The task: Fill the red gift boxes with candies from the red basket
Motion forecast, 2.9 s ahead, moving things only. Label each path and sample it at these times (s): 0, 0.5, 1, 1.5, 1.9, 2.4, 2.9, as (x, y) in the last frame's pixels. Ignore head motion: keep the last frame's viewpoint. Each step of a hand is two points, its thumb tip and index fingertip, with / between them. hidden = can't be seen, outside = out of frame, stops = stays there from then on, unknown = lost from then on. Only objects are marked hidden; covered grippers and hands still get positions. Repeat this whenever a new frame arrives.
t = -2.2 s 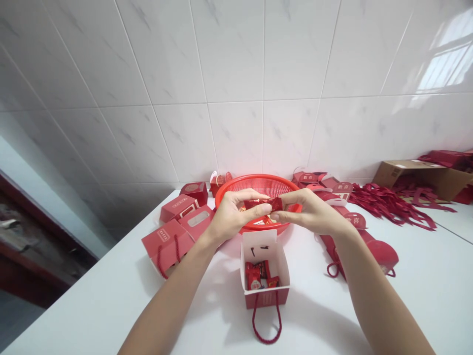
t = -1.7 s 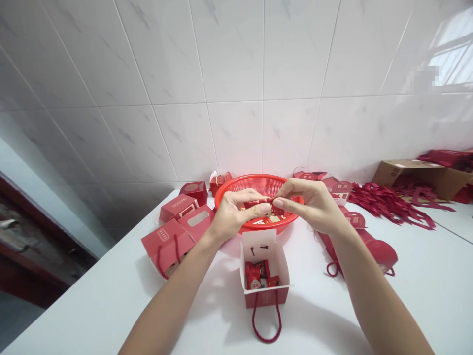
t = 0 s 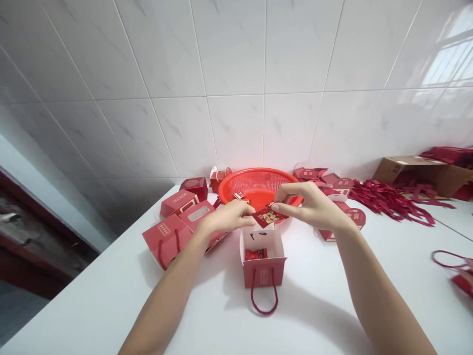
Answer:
small red gift box with cord handle: (263, 262) (260, 252) (260, 252) (261, 254) (263, 256) (264, 260) (262, 261)
red and gold wrapped candies: (268, 216) (258, 248) (258, 248) (258, 248) hidden hidden hidden
left hand: (254, 223)/(247, 228) (255, 216)/(253, 223) (247, 224)/(248, 225) (238, 238)/(248, 236) (240, 249)/(247, 246) (251, 260)/(253, 242) (260, 259)/(251, 240)
right hand: (272, 206)/(277, 212) (269, 219)/(269, 223) (273, 251)/(278, 232) (276, 252)/(280, 230) (273, 239)/(275, 221) (280, 252)/(279, 237) (271, 259)/(272, 250)

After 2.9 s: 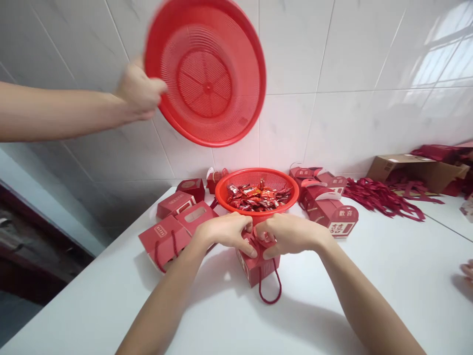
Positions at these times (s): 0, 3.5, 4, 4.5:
red gift box with printed characters and cord handles: (164, 243) (164, 243) (164, 249) (188, 251)
left hand: (256, 258)/(247, 239) (231, 226)/(237, 222) (184, 249)/(197, 228) (175, 224)/(199, 218)

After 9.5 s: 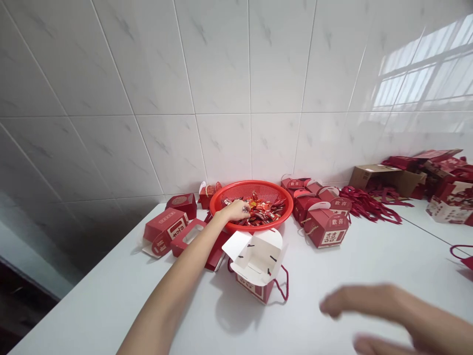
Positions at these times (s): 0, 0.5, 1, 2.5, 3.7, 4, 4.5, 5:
left hand: (248, 216)/(251, 214) (244, 218)/(250, 212) (242, 208)/(251, 198) (253, 211)/(254, 209) (256, 200)/(258, 186) (255, 201)/(258, 189) (256, 201)/(254, 182) (261, 202)/(260, 192)
right hand: (355, 331)/(328, 308) (253, 219)/(254, 220) (261, 202)/(258, 194) (264, 192)/(269, 191) (263, 188)/(264, 189) (264, 185)/(267, 190) (262, 189)/(264, 188) (260, 190)/(262, 190)

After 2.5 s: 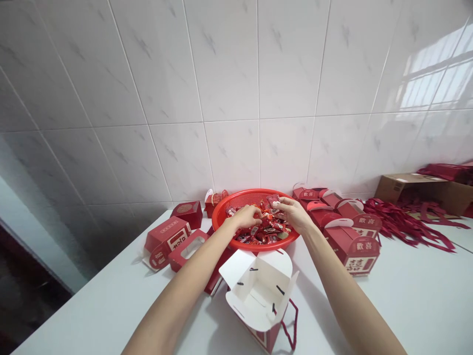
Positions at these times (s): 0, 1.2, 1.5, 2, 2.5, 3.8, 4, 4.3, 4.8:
handful of small pink and red wrapped candies: hidden (255, 206) (254, 206) (253, 205) (255, 207) (254, 208) (252, 204) (250, 201) (245, 212)
handful of dark red candy packets with white label: (276, 205) (276, 203) (276, 203) (275, 204) (274, 206) (279, 201) (277, 199) (275, 195) (266, 214)
left hand: (260, 224)/(261, 222) (263, 213)/(266, 196) (262, 213)/(266, 199) (263, 214)/(262, 192) (268, 216)/(267, 203) (264, 216)/(263, 211) (262, 212)/(258, 199) (256, 213)/(248, 199) (241, 213)/(242, 213)
right hand: (271, 204)/(277, 203) (271, 199)/(273, 200) (272, 196)/(276, 201) (270, 200)/(272, 199) (267, 202)/(270, 201) (275, 194)/(276, 198) (273, 193)/(273, 197) (273, 194)/(269, 196) (258, 205)/(255, 208)

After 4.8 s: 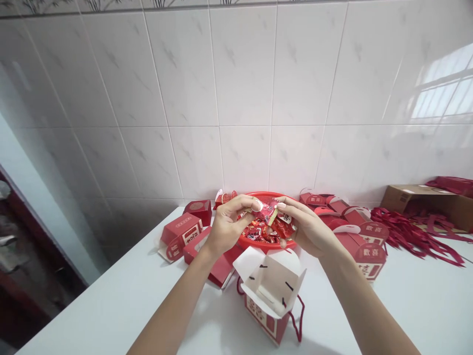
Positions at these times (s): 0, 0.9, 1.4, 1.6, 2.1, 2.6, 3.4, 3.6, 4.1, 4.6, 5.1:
handful of small pink and red wrapped candies: (262, 210) (260, 206) (258, 209) (258, 209) (259, 212) (256, 215) (260, 223) (278, 298) stops
handful of dark red candy packets with white label: (281, 213) (283, 212) (279, 218) (279, 218) (280, 219) (279, 221) (288, 211) (288, 211) (287, 208) (286, 214) (271, 299)
left hand: (259, 212)/(260, 211) (259, 202)/(260, 195) (258, 204)/(257, 201) (257, 203)/(257, 203) (262, 204)/(261, 209) (257, 205)/(255, 215) (276, 223)/(266, 232) (273, 221)/(265, 230) (285, 231)/(275, 248) (262, 257)/(240, 257) (254, 253)/(243, 257)
right hand: (274, 204)/(271, 207) (271, 214)/(269, 206) (267, 221)/(263, 215) (268, 222)/(264, 217) (266, 224)/(265, 217) (266, 228)/(265, 221) (280, 213)/(278, 210) (279, 213)/(278, 210) (280, 208)/(277, 205) (275, 216)/(274, 213) (272, 255)/(265, 248)

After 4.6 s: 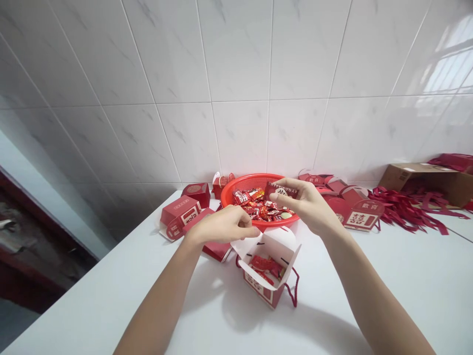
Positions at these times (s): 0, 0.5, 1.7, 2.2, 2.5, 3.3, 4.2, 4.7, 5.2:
red gift box with printed characters and cord handles: (268, 268) (268, 268) (271, 279) (269, 281) (269, 281) (280, 270) (339, 223) (338, 224) (349, 233)
red gift box with window: (211, 237) (211, 237) (211, 237) (211, 237) (211, 237) (211, 237) (211, 237) (211, 237) (212, 254)
handful of dark red candy packets with white label: (282, 192) (266, 271) hidden hidden hidden hidden hidden hidden hidden
left hand: (257, 234)/(235, 234) (250, 231)/(239, 234) (266, 308)/(259, 283) (259, 270)/(240, 263) (260, 272)/(242, 260) (273, 257)/(266, 253) (289, 277)/(289, 258) (276, 242)/(280, 230) unknown
right hand: (269, 194)/(269, 191) (267, 232)/(260, 226) (284, 257)/(286, 238) (280, 257)/(283, 238) (278, 262)/(278, 254) (280, 276)/(282, 245) (338, 223)/(345, 209) (332, 222)/(347, 207) (323, 233)/(319, 225)

